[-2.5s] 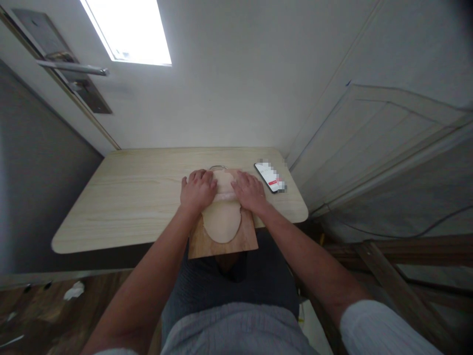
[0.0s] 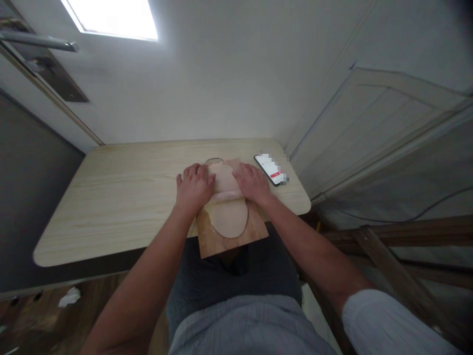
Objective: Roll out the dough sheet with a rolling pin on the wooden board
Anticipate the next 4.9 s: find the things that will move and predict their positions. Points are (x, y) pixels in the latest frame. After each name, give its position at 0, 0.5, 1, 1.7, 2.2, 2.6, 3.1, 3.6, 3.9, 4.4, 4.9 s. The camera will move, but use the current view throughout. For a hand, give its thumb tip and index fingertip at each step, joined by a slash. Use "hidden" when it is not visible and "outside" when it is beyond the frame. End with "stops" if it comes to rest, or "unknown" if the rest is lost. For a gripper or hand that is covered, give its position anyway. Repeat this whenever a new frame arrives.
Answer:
pale wooden rolling pin: (226, 196) (227, 199) (230, 204) (232, 211) (235, 222) (237, 230) (236, 224) (233, 214) (231, 208) (227, 200) (228, 201)
left hand: (212, 176)/(208, 169) (215, 182)/(210, 172) (217, 191)/(214, 176) (222, 205)/(219, 190) (224, 227)/(225, 207) (224, 246)/(226, 224) (226, 233)/(225, 212) (224, 213)/(222, 196) (223, 203)/(220, 188) (218, 187)/(215, 175) (219, 188)/(216, 175)
right hand: (234, 173)/(239, 165) (237, 180)/(241, 170) (241, 189)/(244, 177) (243, 202)/(248, 188) (249, 224)/(255, 204) (250, 246)/(261, 219) (247, 231)/(257, 207) (243, 209)/(250, 191) (239, 198)/(245, 184) (234, 183)/(238, 173) (234, 184)/(238, 172)

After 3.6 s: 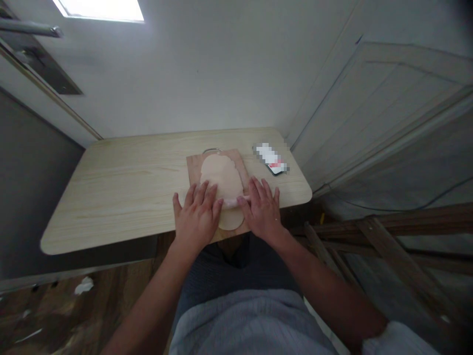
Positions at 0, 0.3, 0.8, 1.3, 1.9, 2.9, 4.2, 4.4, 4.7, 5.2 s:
pale wooden rolling pin: (230, 203) (228, 198) (225, 190) (225, 191) (230, 207) (226, 198) (217, 178) (217, 178) (219, 180) (220, 184)
left hand: (220, 202)/(218, 186) (219, 193)/(217, 178) (214, 177)/(212, 165) (215, 178)/(213, 166) (223, 213)/(222, 193) (219, 191)/(214, 175) (207, 151)/(204, 151) (206, 150)/(203, 151) (207, 156)/(203, 157) (208, 165)/(205, 164)
right hand: (240, 199)/(248, 181) (236, 187)/(242, 174) (231, 173)/(236, 163) (231, 174)/(236, 162) (241, 210)/(249, 188) (231, 186)/(238, 171) (220, 151)/(229, 145) (220, 150)/(230, 146) (221, 155)/(230, 150) (222, 164)/(231, 154)

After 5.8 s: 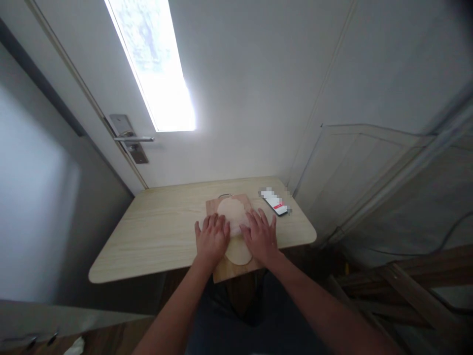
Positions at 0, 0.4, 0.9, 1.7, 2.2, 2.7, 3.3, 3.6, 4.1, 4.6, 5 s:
pale wooden rolling pin: (234, 231) (236, 230) (233, 230) (238, 225) (232, 217) (230, 209) (234, 219) (237, 220) (235, 216) (233, 209) (232, 203)
left hand: (228, 224)/(225, 218) (227, 227)/(224, 221) (219, 236)/(222, 229) (231, 233)/(227, 216) (228, 209)/(226, 200) (226, 197)/(224, 191) (228, 219)/(227, 209) (228, 221)/(227, 211) (231, 221)/(227, 207) (230, 204)/(225, 197) (229, 196)/(225, 190)
right hand: (243, 226)/(246, 215) (241, 245)/(243, 228) (247, 232)/(245, 225) (243, 234)/(246, 216) (236, 211)/(241, 199) (232, 198)/(237, 191) (237, 223)/(243, 208) (242, 236)/(244, 218) (240, 224)/(243, 208) (236, 206)/(239, 196) (234, 197)/(237, 191)

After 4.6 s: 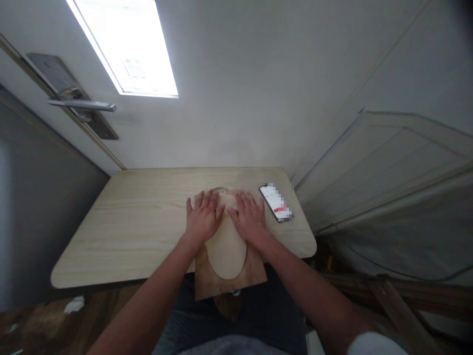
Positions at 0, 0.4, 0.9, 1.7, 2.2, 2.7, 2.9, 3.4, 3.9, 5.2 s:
pale wooden rolling pin: (226, 211) (225, 201) (224, 192) (224, 193) (225, 206) (226, 222) (226, 225) (224, 218) (224, 213) (223, 221)
left hand: (222, 207)/(218, 194) (222, 194)/(218, 184) (221, 184)/(219, 177) (220, 184)/(218, 179) (221, 201)/(219, 191) (219, 229)/(218, 211) (218, 237)/(218, 217) (207, 225)/(208, 217) (211, 196)/(207, 190) (212, 208)/(210, 197)
right hand: (230, 208)/(235, 194) (228, 195)/(233, 186) (226, 186)/(231, 179) (228, 187)/(235, 180) (228, 203)/(235, 192) (231, 235)/(238, 214) (235, 238)/(239, 220) (240, 222)/(241, 211) (238, 192)/(239, 190) (236, 210)/(241, 196)

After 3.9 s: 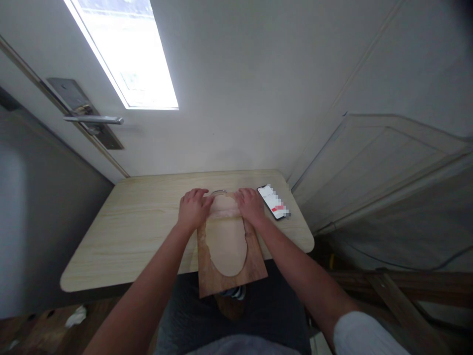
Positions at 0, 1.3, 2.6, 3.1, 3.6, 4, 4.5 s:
pale wooden rolling pin: (224, 214) (223, 222) (227, 244) (227, 243) (227, 237) stops
left hand: (211, 199)/(207, 194) (212, 209)/(210, 199) (213, 253)/(211, 232) (208, 253)/(208, 241) (212, 223)/(209, 214) (212, 212)/(206, 201) (213, 220)/(209, 207)
right hand: (236, 194)/(238, 193) (235, 211)/(240, 198) (240, 259)/(247, 234) (248, 245)/(247, 234) (239, 215)/(242, 209) (238, 215)/(241, 203) (236, 216)/(243, 203)

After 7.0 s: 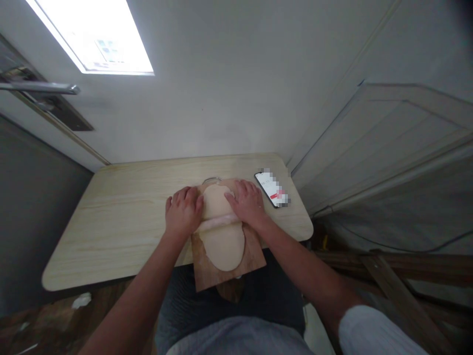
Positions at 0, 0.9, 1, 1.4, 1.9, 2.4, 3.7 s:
pale wooden rolling pin: (218, 222) (218, 227) (218, 229) (220, 237) (222, 246) (223, 247) (221, 222)
left hand: (201, 198)/(198, 191) (204, 205)/(201, 198) (205, 209)/(201, 200) (207, 225)/(204, 208) (208, 244)/(206, 226) (210, 250)/(207, 232) (213, 216)/(208, 202)
right hand: (227, 193)/(235, 182) (229, 204)/(235, 191) (229, 208)/(236, 193) (233, 222)/(238, 203) (235, 239)/(242, 219) (237, 244)/(244, 224) (227, 197)/(237, 184)

